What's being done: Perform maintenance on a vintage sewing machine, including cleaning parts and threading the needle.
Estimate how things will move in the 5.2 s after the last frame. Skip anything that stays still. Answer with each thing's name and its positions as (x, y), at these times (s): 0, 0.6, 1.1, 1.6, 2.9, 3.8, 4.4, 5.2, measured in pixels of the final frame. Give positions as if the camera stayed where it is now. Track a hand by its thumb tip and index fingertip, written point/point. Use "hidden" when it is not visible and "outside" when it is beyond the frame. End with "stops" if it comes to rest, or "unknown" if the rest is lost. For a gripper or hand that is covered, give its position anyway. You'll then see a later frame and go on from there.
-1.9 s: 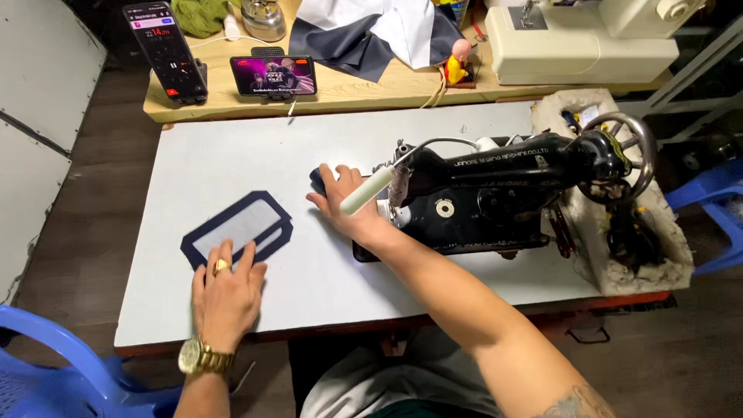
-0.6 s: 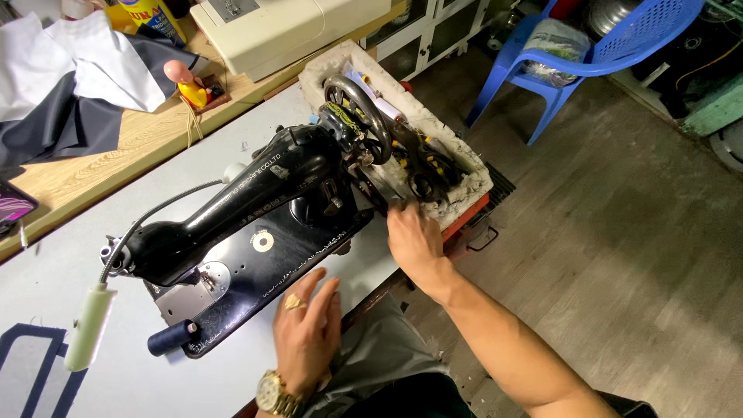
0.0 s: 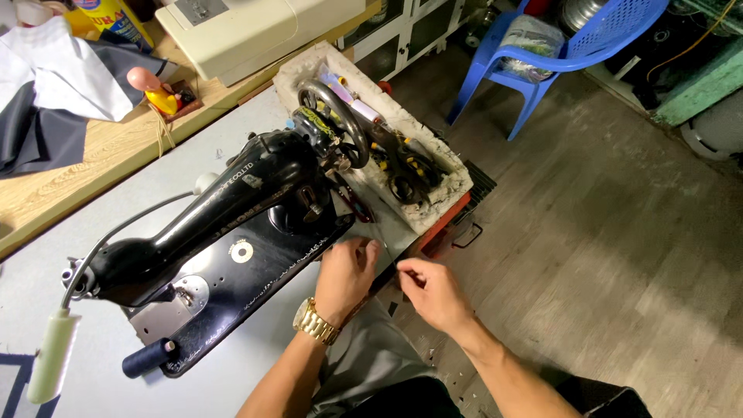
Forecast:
thin metal rod: (381, 246) (376, 261) (320, 314) (279, 323) (228, 347) (286, 287) (321, 259) (383, 204)
left hand: (373, 242)/(374, 252) (379, 269)/(374, 269) (328, 290)/(327, 273) (311, 289)/(319, 284) (231, 335)/(256, 337) (291, 298)/(289, 304) (321, 272)/(320, 272) (361, 212)/(365, 195)
right hand: (405, 273)/(393, 270) (454, 281)/(446, 270) (397, 209)/(405, 196) (402, 175)/(411, 175) (404, 159)/(393, 154) (380, 193)/(378, 188) (358, 208)/(364, 205) (468, 222)/(463, 244)

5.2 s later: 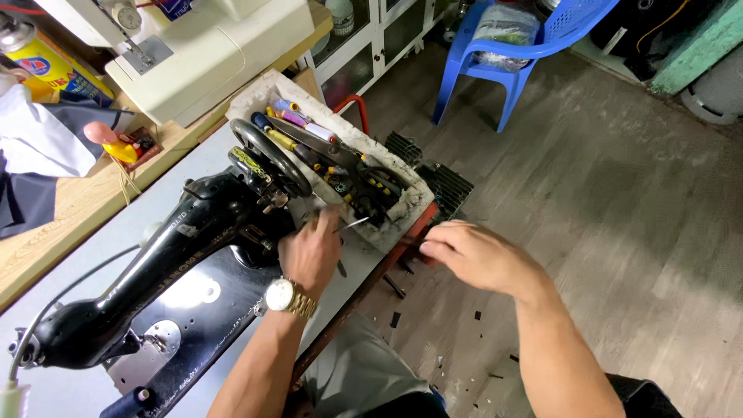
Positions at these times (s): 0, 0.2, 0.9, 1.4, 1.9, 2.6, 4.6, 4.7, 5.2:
navy thread spool: (128, 405) (128, 405) (128, 405) (128, 405) (128, 405) (128, 405) (128, 405) (132, 399) (222, 360)
thin metal rod: (353, 224) (336, 253) (357, 260) (245, 314) (311, 283) (343, 359) (181, 380) (187, 378) (224, 370)
left hand: (333, 235)/(333, 218) (322, 243)/(331, 218) (339, 243)/(350, 224) (254, 286)/(265, 274) (318, 308)/(335, 304) (333, 388)/(344, 356) (182, 395)/(174, 380) (165, 396)/(135, 383) (249, 375)/(191, 343)
right hand: (425, 240)/(425, 261) (416, 201)/(429, 176) (370, 183)/(365, 171) (343, 250)/(337, 230) (345, 323)/(330, 264) (366, 362)/(359, 354) (442, 329)/(441, 331) (415, 321)/(414, 325) (243, 333)/(225, 327)

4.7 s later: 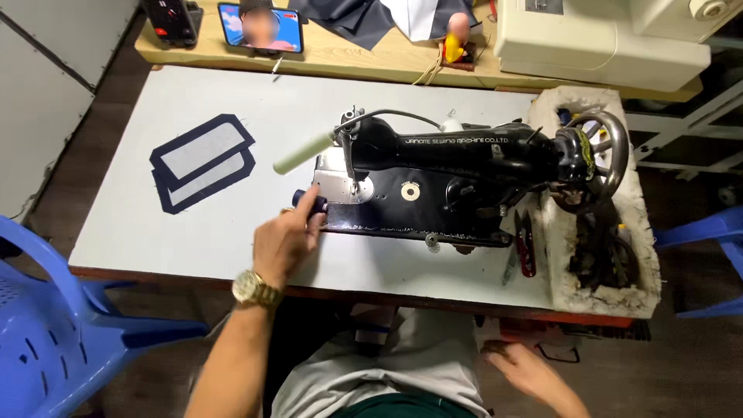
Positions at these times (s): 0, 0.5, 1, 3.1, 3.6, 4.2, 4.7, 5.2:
navy thread spool: (309, 202) (403, 249) (462, 251) (373, 248) hidden hidden hidden hidden
thin metal rod: (351, 231) (390, 255) (411, 253) hidden hidden (372, 223) (342, 216) (342, 216)
left hand: (324, 222)/(318, 196) (408, 278)/(408, 221) (446, 253)/(450, 236) (375, 270)/(392, 232) (436, 398)/(459, 372) (363, 218)/(365, 209) (401, 255)/(411, 238) (339, 264)/(350, 267)
right hand: (488, 369)/(479, 368) (423, 248)/(414, 230) (482, 245)/(461, 237) (375, 277)/(355, 254) unknown

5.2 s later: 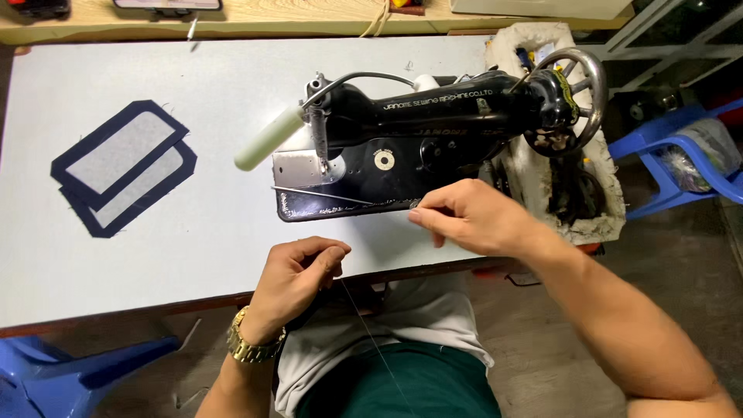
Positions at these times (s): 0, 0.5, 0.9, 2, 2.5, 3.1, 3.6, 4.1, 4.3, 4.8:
thin metal rod: (323, 195) (323, 195) (323, 195) (440, 219) (432, 218) (457, 179) (436, 184) (447, 201) (450, 184) (484, 208)
small metal bobbin: (413, 205) (413, 205) (413, 205) (420, 200) (436, 207) (478, 177) (476, 190) (473, 196) (486, 191) (525, 212)
left hand: (340, 250)/(350, 250) (333, 259)/(336, 242) (296, 216)/(301, 211) (418, 196)/(415, 196) (426, 206)/(423, 203) (447, 194)/(455, 200) (457, 197)/(473, 196) (461, 191)/(471, 193) (476, 211)/(484, 205) (525, 250)/(500, 267)
right hand: (413, 216)/(423, 240) (333, 226)/(340, 196) (318, 244)/(314, 215) (468, 231)/(458, 226) (462, 225)/(452, 214) (465, 210)/(462, 197) (487, 185)/(468, 223) (476, 198)/(471, 228) (499, 194)/(481, 216) (529, 227)/(544, 237)

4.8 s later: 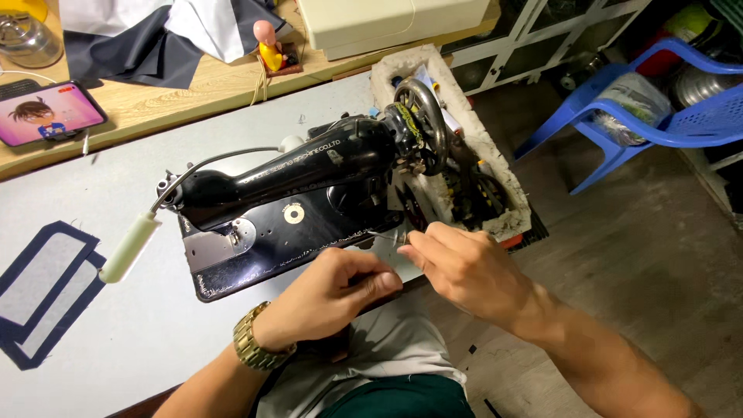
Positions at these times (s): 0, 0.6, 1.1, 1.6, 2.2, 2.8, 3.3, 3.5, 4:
thin metal rod: (384, 237) (401, 298) (425, 184) stops
small metal bobbin: (399, 239) (413, 294) (431, 181) stops
left hand: (398, 280)/(385, 300) (405, 266)/(397, 282) (423, 235)/(436, 241) (413, 231)/(425, 239) (410, 229)/(424, 235) (412, 229)/(426, 235) (411, 229)/(424, 236) (418, 233)/(430, 240) (418, 236)/(431, 243)
right hand: (405, 253)/(423, 258) (420, 305)/(445, 303) (435, 194)/(428, 186) (435, 191)/(424, 173) (439, 190)/(426, 180) (438, 190)/(428, 187) (436, 191)/(426, 177) (443, 190)/(431, 176) (437, 191)/(430, 179)

